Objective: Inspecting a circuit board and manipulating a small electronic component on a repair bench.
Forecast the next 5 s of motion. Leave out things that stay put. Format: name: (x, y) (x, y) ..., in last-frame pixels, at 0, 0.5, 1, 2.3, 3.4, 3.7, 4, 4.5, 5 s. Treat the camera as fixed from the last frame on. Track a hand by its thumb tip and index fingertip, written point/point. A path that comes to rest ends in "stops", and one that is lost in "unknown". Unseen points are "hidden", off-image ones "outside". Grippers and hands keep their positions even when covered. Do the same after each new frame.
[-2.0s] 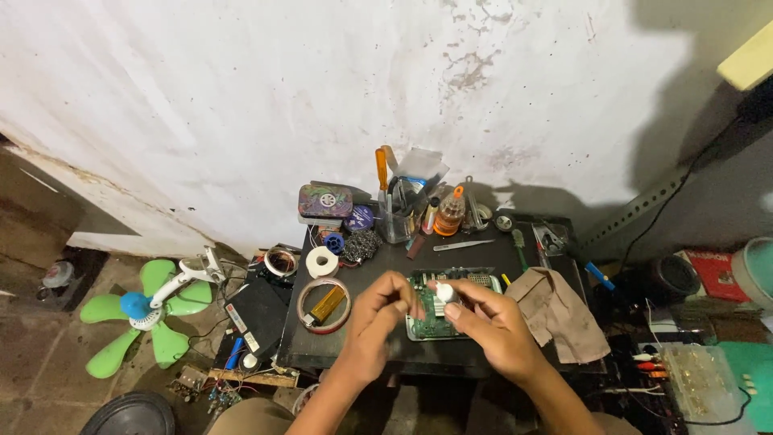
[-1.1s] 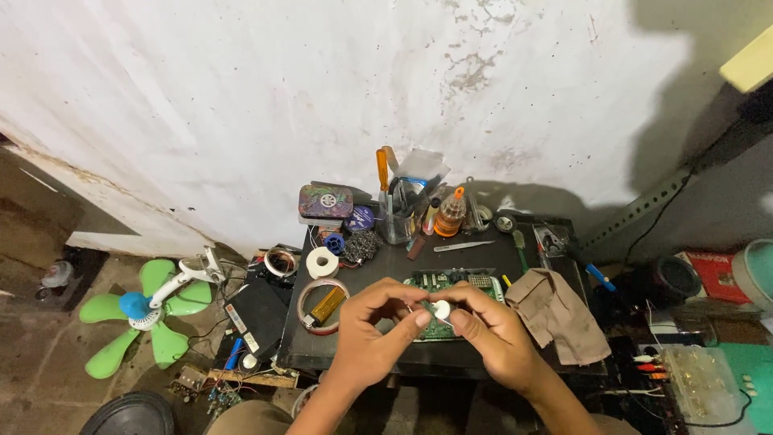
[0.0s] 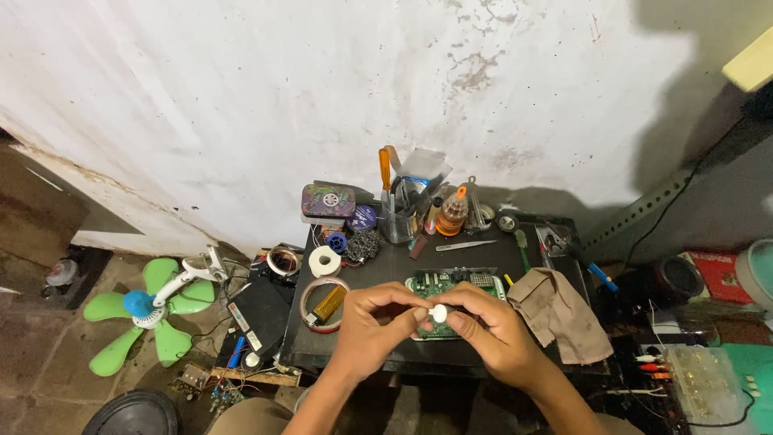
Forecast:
black and white glue tube: (442, 314) (445, 308) (458, 307) (444, 317) (448, 302) (458, 305) (458, 306) (453, 308) (467, 295)
left hand: (425, 310)/(432, 309) (424, 302)/(428, 307) (425, 305)/(432, 313) (428, 314)/(434, 306) (435, 300)/(435, 295) (429, 296)/(437, 291) (426, 297)/(431, 299) (421, 303)/(424, 308) (454, 434)/(444, 406)
right hand: (449, 315)/(429, 303) (452, 308)/(430, 297) (461, 301)/(432, 295) (446, 320)/(431, 308) (447, 311)/(433, 291) (444, 309)/(437, 285) (442, 311)/(435, 285) (438, 316)/(429, 288) (453, 303)/(449, 277)

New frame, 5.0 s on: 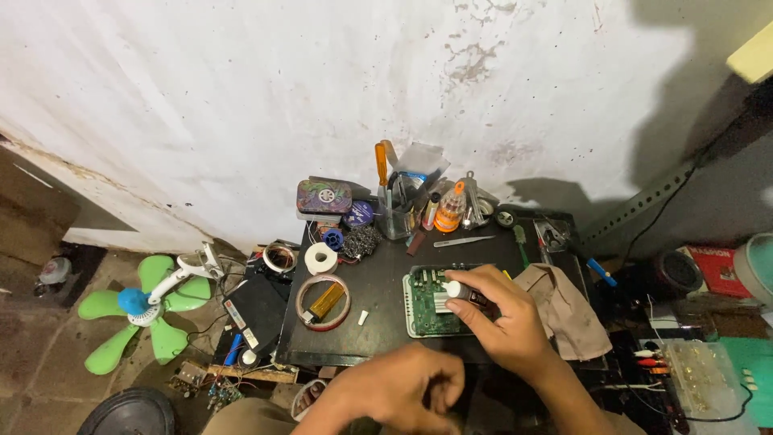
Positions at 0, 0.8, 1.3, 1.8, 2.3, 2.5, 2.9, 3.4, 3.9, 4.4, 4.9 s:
black and white glue tube: (466, 294) (448, 300) (449, 300) (456, 305) (449, 300) (451, 301) (451, 300) (454, 302) (442, 295) (429, 296) (436, 301)
left hand: (453, 434)/(442, 406) (421, 301)/(429, 290) (424, 303)/(428, 295) (423, 299)/(431, 292) (426, 297)/(435, 297) (425, 299)/(433, 291) (424, 297)/(432, 296) (422, 291)/(431, 288) (433, 299)/(439, 276) (434, 303)/(439, 284) (425, 306)/(444, 280)
right hand: (452, 302)/(448, 276) (440, 307)/(438, 287) (443, 307)/(438, 287) (441, 309)/(435, 281) (443, 310)/(437, 280) (442, 311)/(438, 281) (441, 307)/(437, 280) (440, 306)/(436, 276) (446, 304)/(428, 282) (443, 297)/(447, 291) (450, 295)/(445, 293)

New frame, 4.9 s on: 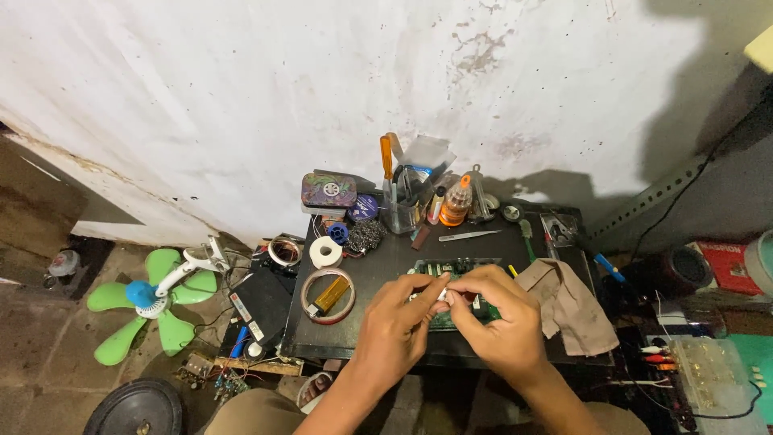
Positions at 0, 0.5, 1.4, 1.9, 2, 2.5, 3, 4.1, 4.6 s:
black and white glue tube: (440, 296) (444, 299) (328, 287) (336, 295) (340, 292) (402, 290) (414, 289) (412, 298) (403, 305)
small white tube cap: hidden hidden hidden hidden hidden (442, 268) (426, 279) (432, 292) (428, 294)
left hand: (428, 301)/(448, 275) (421, 305)/(451, 277) (320, 258)/(314, 212) (336, 262)/(351, 240) (341, 261)/(349, 229) (412, 293)/(409, 247) (421, 293)/(419, 248) (424, 306)/(419, 254) (426, 308)/(420, 253)
right hand: (454, 290)/(448, 288) (456, 292)/(451, 292) (375, 327)/(358, 315) (389, 318)/(377, 308) (379, 310)/(382, 315) (449, 262)/(447, 254) (429, 276)/(431, 270) (434, 288)/(427, 286) (436, 287)/(431, 294)

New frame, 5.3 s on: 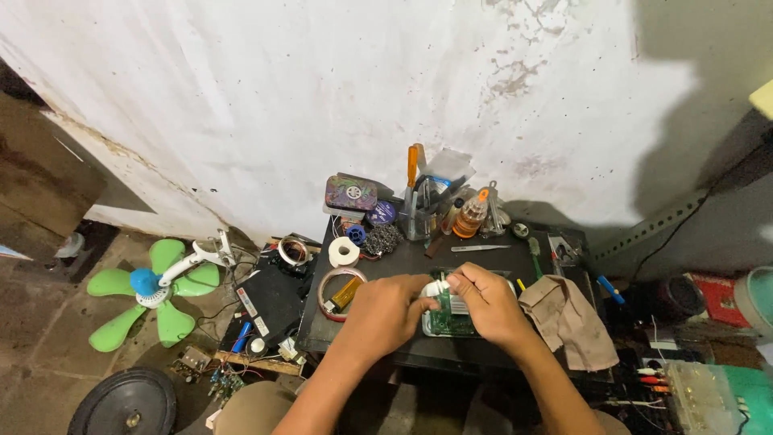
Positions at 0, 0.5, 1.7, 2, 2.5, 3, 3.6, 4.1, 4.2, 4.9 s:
black and white glue tube: (432, 289) (453, 180) (440, 194) stops
small white tube cap: (447, 284) (487, 173) (464, 185) stops
left hand: (437, 301)/(422, 302) (386, 254)/(379, 232) (420, 286)/(417, 275) (436, 303)/(427, 284) (443, 317)/(429, 282) (442, 311)/(422, 277) (437, 308)/(423, 280) (428, 309)/(427, 285) (431, 311)/(428, 279) (426, 310)/(422, 284)
right hand: (452, 276)/(457, 296) (486, 171)/(492, 188) (479, 190)/(481, 184) (509, 239)/(504, 240) (516, 300)/(511, 295) (515, 303)/(507, 301) (508, 297)/(504, 305) (507, 299)/(505, 302) (507, 298)/(505, 301) (439, 322)/(442, 280)

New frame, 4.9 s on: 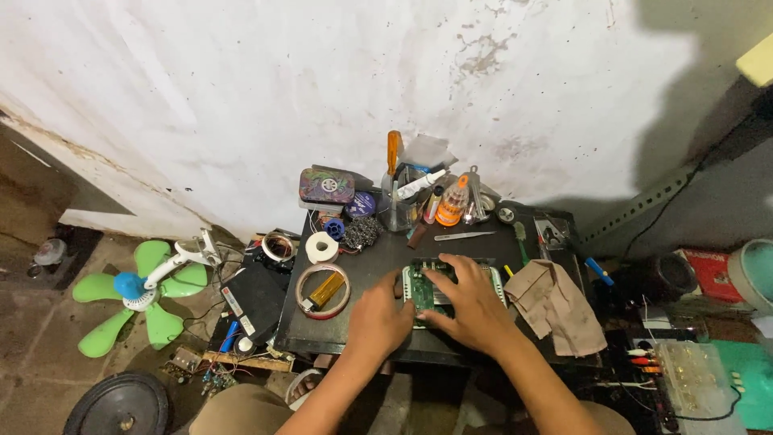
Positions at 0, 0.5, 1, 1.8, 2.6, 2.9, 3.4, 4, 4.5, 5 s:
green circuit board in white tray: (453, 294) (453, 294) (453, 294) (453, 294) (452, 294) (451, 289) (467, 282) (479, 289) (483, 290) (466, 282)
left hand: (408, 304)/(404, 277) (412, 305)/(397, 275) (412, 305)/(398, 273) (412, 302)/(395, 275) (413, 296)/(396, 282) (412, 293)/(398, 276) (432, 290)/(414, 266) (426, 308)/(429, 270) (431, 318)/(437, 270) (409, 285)/(407, 264)
right hand: (423, 314)/(425, 272) (416, 318)/(419, 274) (414, 319)/(418, 275) (453, 318)/(480, 242) (486, 292)/(502, 287) (490, 289)/(501, 278) (505, 269)/(508, 252) (506, 270)/(502, 255) (506, 271)/(501, 256) (510, 268)/(517, 248)

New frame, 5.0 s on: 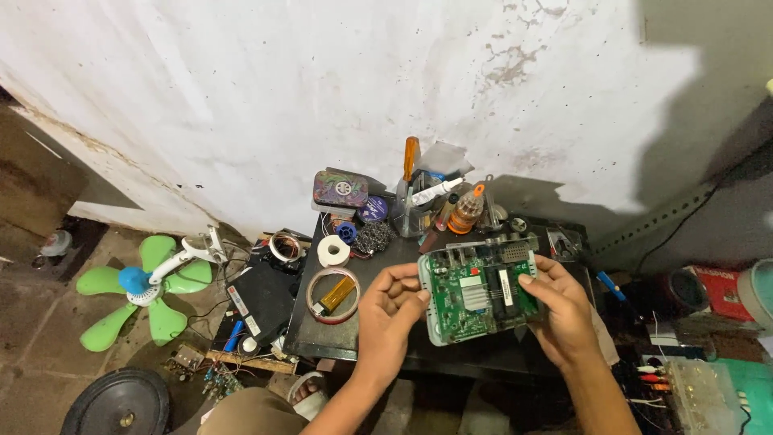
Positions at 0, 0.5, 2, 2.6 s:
right hand: (523, 279)/(531, 259) (541, 281)/(547, 260) (533, 284)/(543, 263) (533, 286)/(543, 264)

